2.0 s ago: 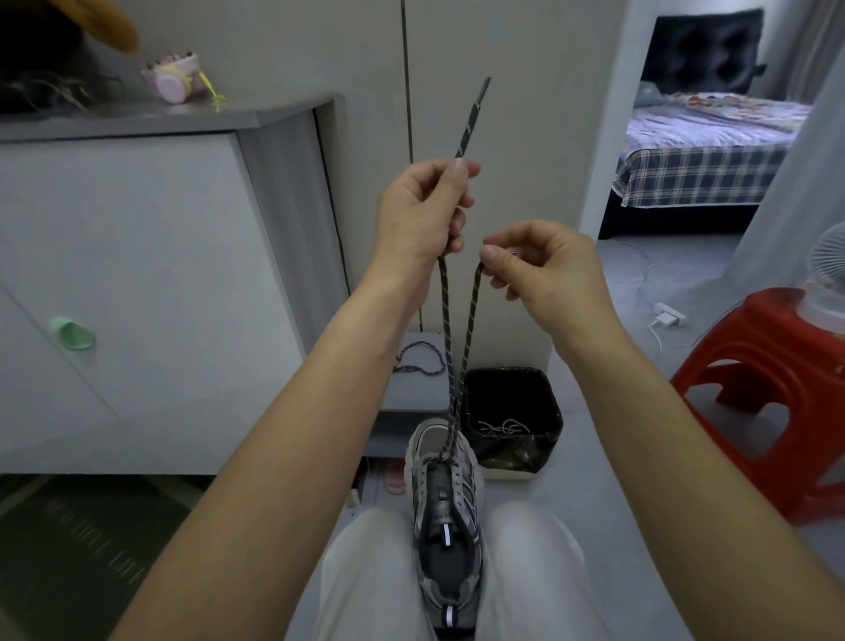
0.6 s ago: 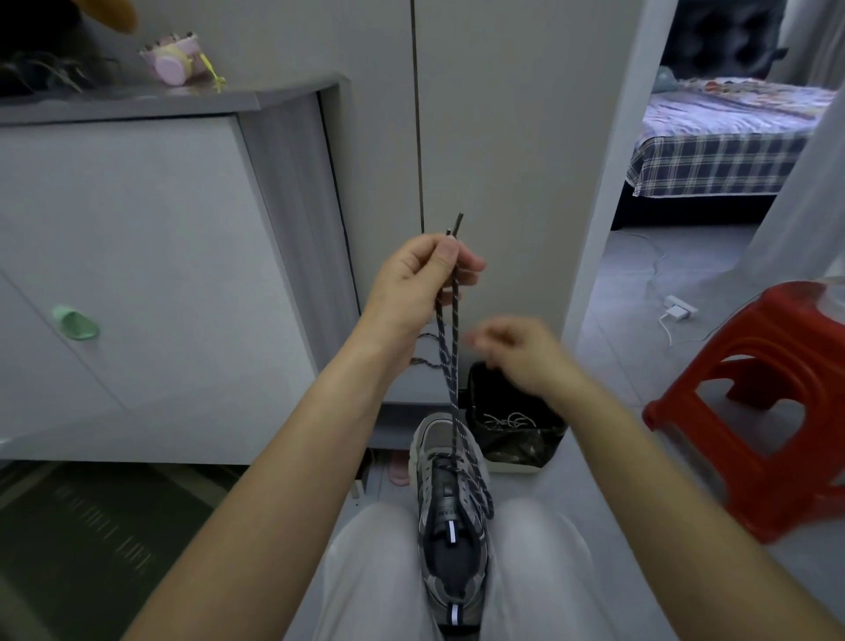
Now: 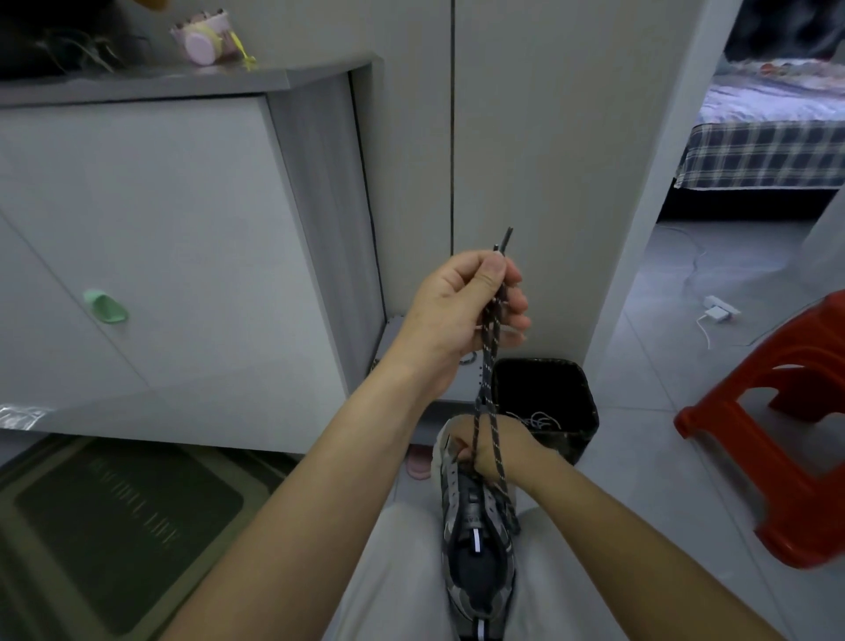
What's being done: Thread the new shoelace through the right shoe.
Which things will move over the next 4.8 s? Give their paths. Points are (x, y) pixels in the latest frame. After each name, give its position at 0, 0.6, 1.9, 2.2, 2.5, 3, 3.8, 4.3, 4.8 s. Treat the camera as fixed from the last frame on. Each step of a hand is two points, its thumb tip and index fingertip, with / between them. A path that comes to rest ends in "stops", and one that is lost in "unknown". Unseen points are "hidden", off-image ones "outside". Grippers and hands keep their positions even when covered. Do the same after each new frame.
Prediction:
dark speckled shoelace: (487, 363) (484, 345) (484, 321) (485, 323) (480, 324) (482, 332) (499, 304) (411, 438) (472, 477)
left hand: (500, 258)/(520, 281) (487, 225)/(512, 243) (499, 177)/(526, 200) (504, 174)/(532, 197) (493, 176)/(520, 197) (485, 184)/(512, 203) (488, 70)/(531, 89) (538, 463)/(521, 463) (467, 473)/(445, 475)
right hand: (471, 446)/(461, 450) (474, 451)/(476, 451) (475, 440)/(474, 439) (472, 470)/(476, 458) (466, 461)/(477, 456) (483, 487)/(470, 469) (485, 311)/(486, 312) (386, 409)/(378, 390) (479, 493)/(507, 505)

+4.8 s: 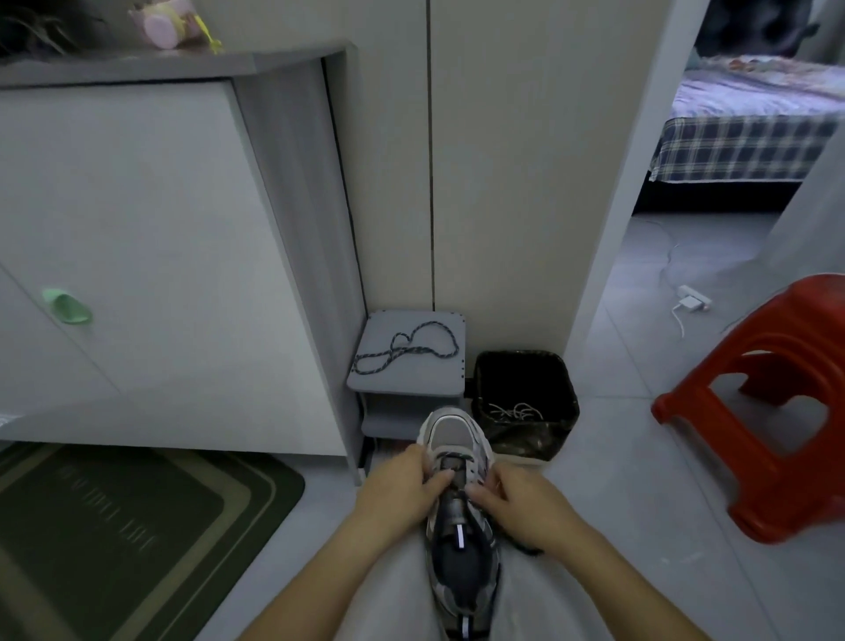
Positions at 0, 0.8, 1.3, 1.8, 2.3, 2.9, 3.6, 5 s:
dark speckled shoelace: (456, 470) (486, 408) (512, 439) (504, 439) (487, 477) (476, 456) (479, 458) (484, 450)
left hand: (450, 467)/(428, 470) (578, 504)/(588, 537) (484, 483)/(491, 491) (540, 530)/(526, 542) (485, 482)/(472, 490) (467, 471)/(477, 460) (466, 461)/(466, 464) (463, 464)/(455, 457)
right hand: (462, 487)/(491, 497) (509, 356)/(504, 385) (521, 418)/(539, 446) (543, 424)/(545, 438) (493, 492)/(493, 507) (491, 454)/(490, 459) (465, 472)/(473, 467) (509, 432)/(503, 417)

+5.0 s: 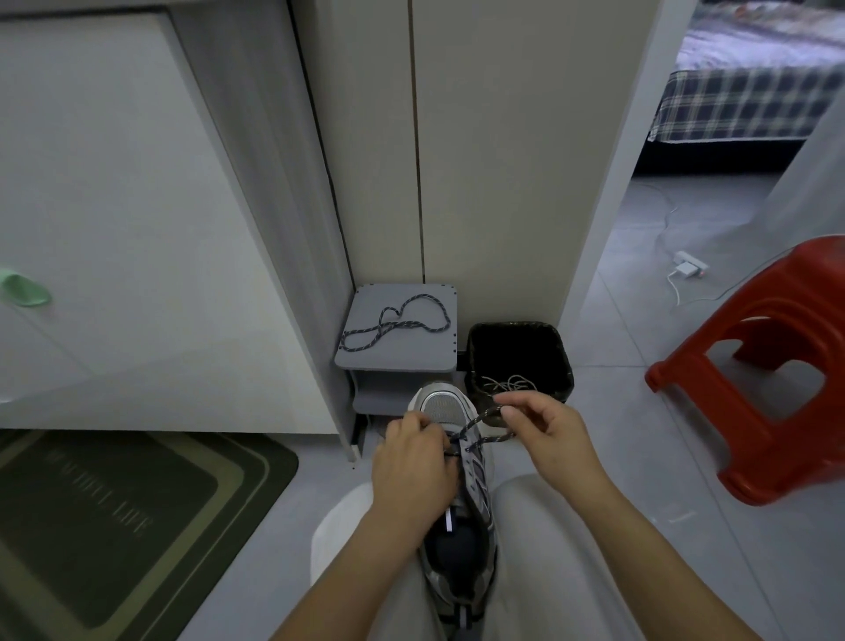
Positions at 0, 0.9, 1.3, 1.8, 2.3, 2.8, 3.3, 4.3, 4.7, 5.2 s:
dark speckled shoelace: (475, 430) (439, 443) (445, 442) (426, 448) (444, 441) (441, 441) (406, 465) (398, 375) (403, 437) (426, 432)
left hand: (453, 443)/(445, 436) (403, 457)/(401, 436) (413, 450)/(408, 457) (372, 495)/(369, 509) (415, 444)/(410, 450) (415, 447)/(408, 453) (410, 423)/(409, 428) (334, 464)/(330, 477) (391, 442)/(390, 446) (422, 428)/(414, 429)
right hand: (501, 410)/(495, 395) (470, 438)/(467, 437) (470, 449)/(468, 444) (466, 453)/(462, 448) (460, 437)/(473, 446) (457, 432)/(463, 433) (428, 427)/(441, 405) (404, 317)/(402, 327) (413, 389)/(413, 391) (437, 446)/(448, 451)

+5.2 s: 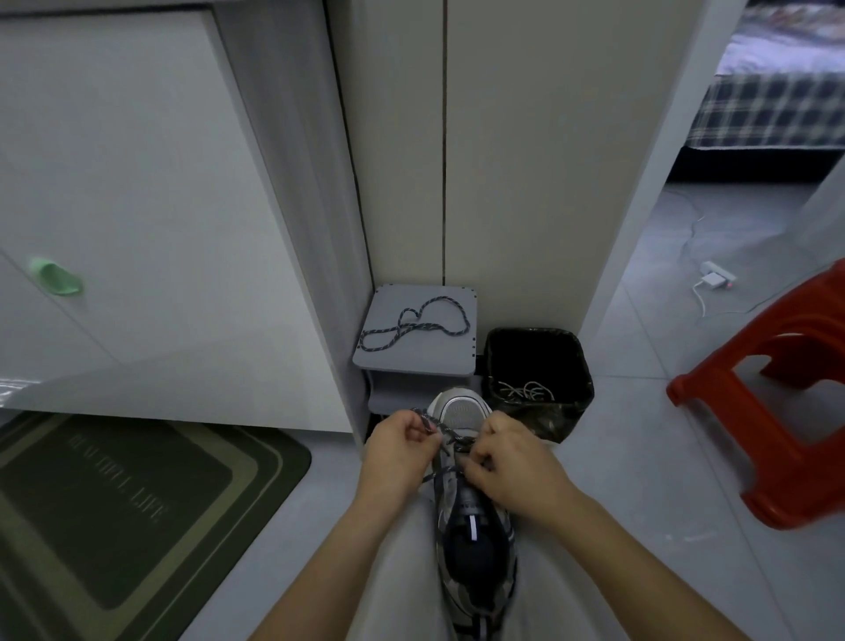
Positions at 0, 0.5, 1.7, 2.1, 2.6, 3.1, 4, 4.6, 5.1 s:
dark speckled shoelace: (446, 439) (444, 440) (445, 449) (466, 455) (435, 447) (461, 455) (466, 455) (477, 462) (481, 468)
left hand: (442, 434)/(434, 435) (445, 443)/(435, 446) (441, 483)/(436, 446) (425, 468)/(420, 468) (411, 435)/(409, 418) (424, 432)/(429, 441) (461, 475)/(444, 450) (455, 476)/(443, 465) (428, 479)/(411, 516)
right hand: (457, 453)/(468, 459) (446, 454)/(441, 447) (454, 484)/(468, 481) (525, 471)/(541, 481) (454, 455)/(453, 440) (510, 454)/(524, 457) (491, 459)/(503, 468) (523, 490)/(535, 502) (541, 471)/(575, 484)

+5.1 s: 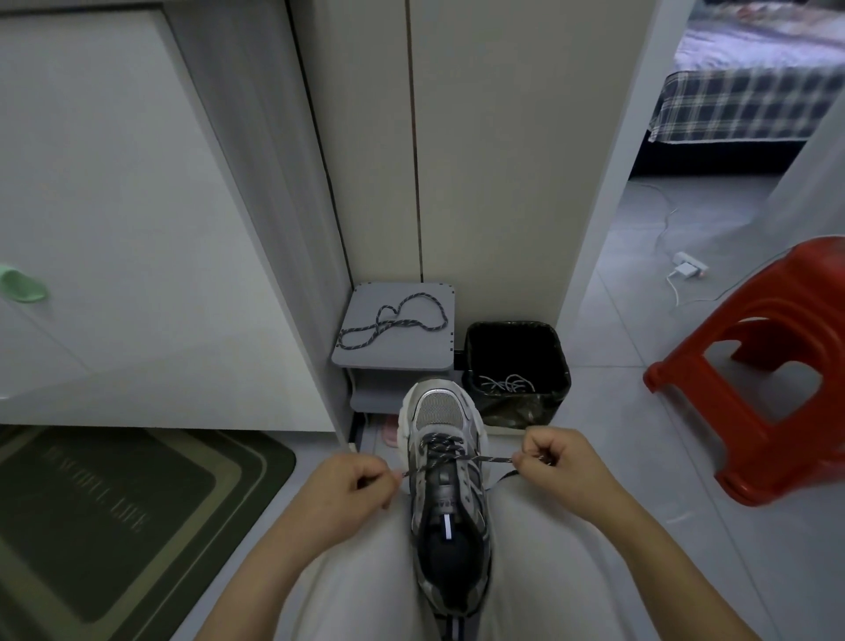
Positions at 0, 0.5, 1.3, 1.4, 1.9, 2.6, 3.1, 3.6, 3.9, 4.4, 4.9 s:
dark speckled shoelace: (452, 456) (449, 430) (463, 436) (455, 441) (455, 439) (453, 438) (423, 453) (460, 434) (455, 438) (418, 457) (415, 460)
left hand: (400, 469)/(384, 505) (501, 471)/(504, 467) (455, 475)/(448, 488) (465, 481)/(455, 487) (455, 461)/(460, 448) (441, 450)/(444, 458) (296, 484)/(300, 496) (452, 452)/(451, 443) (430, 432)/(427, 438) (328, 482)/(320, 496) (369, 465)/(356, 499)
right hand: (511, 456)/(542, 466) (495, 387)/(478, 401) (505, 420)/(500, 426) (477, 441)/(474, 453) (474, 450)/(473, 449) (459, 453)/(469, 450) (491, 447)/(483, 441) (483, 431)/(481, 412) (480, 437)/(490, 439) (457, 460)/(459, 457) (456, 444)/(463, 458)

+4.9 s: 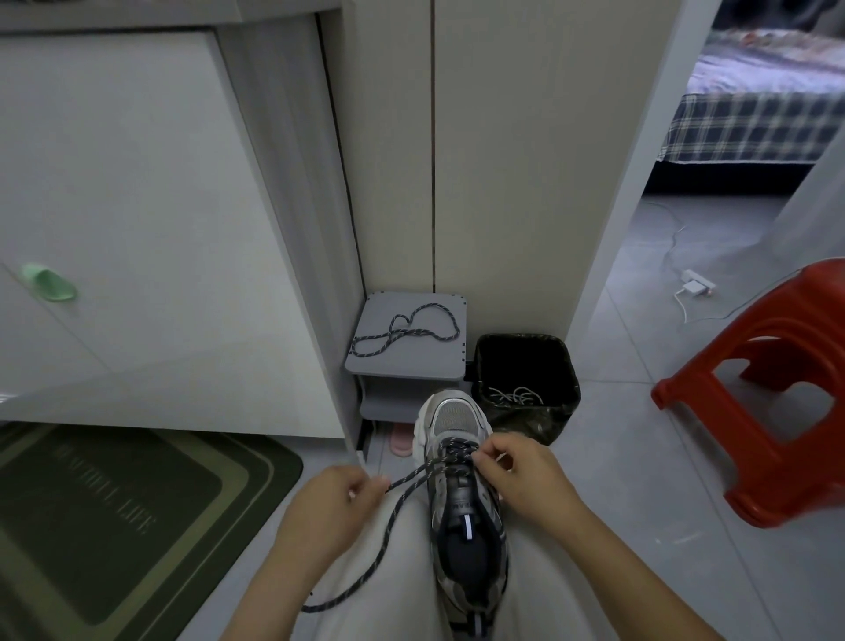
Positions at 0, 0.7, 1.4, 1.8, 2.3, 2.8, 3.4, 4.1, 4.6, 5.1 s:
dark speckled shoelace: (433, 467) (425, 414) (401, 439) (431, 440) (435, 443) (443, 455) (448, 462) (465, 458) (438, 458) (462, 460)
left hand: (388, 470)/(374, 503) (375, 401)/(387, 403) (404, 486)/(401, 480) (432, 456)/(429, 452) (443, 461)/(439, 460) (402, 421)/(410, 420) (425, 445)/(420, 453) (430, 447)/(426, 459) (415, 439)/(420, 453) (436, 462)/(432, 470)
right hand: (473, 452)/(480, 467) (421, 364)/(430, 376) (389, 395)/(383, 388) (446, 457)/(470, 475) (442, 465)/(440, 456) (481, 464)/(488, 468) (465, 447)/(474, 438) (545, 461)/(560, 472) (439, 455)/(445, 445) (514, 458)/(524, 471)

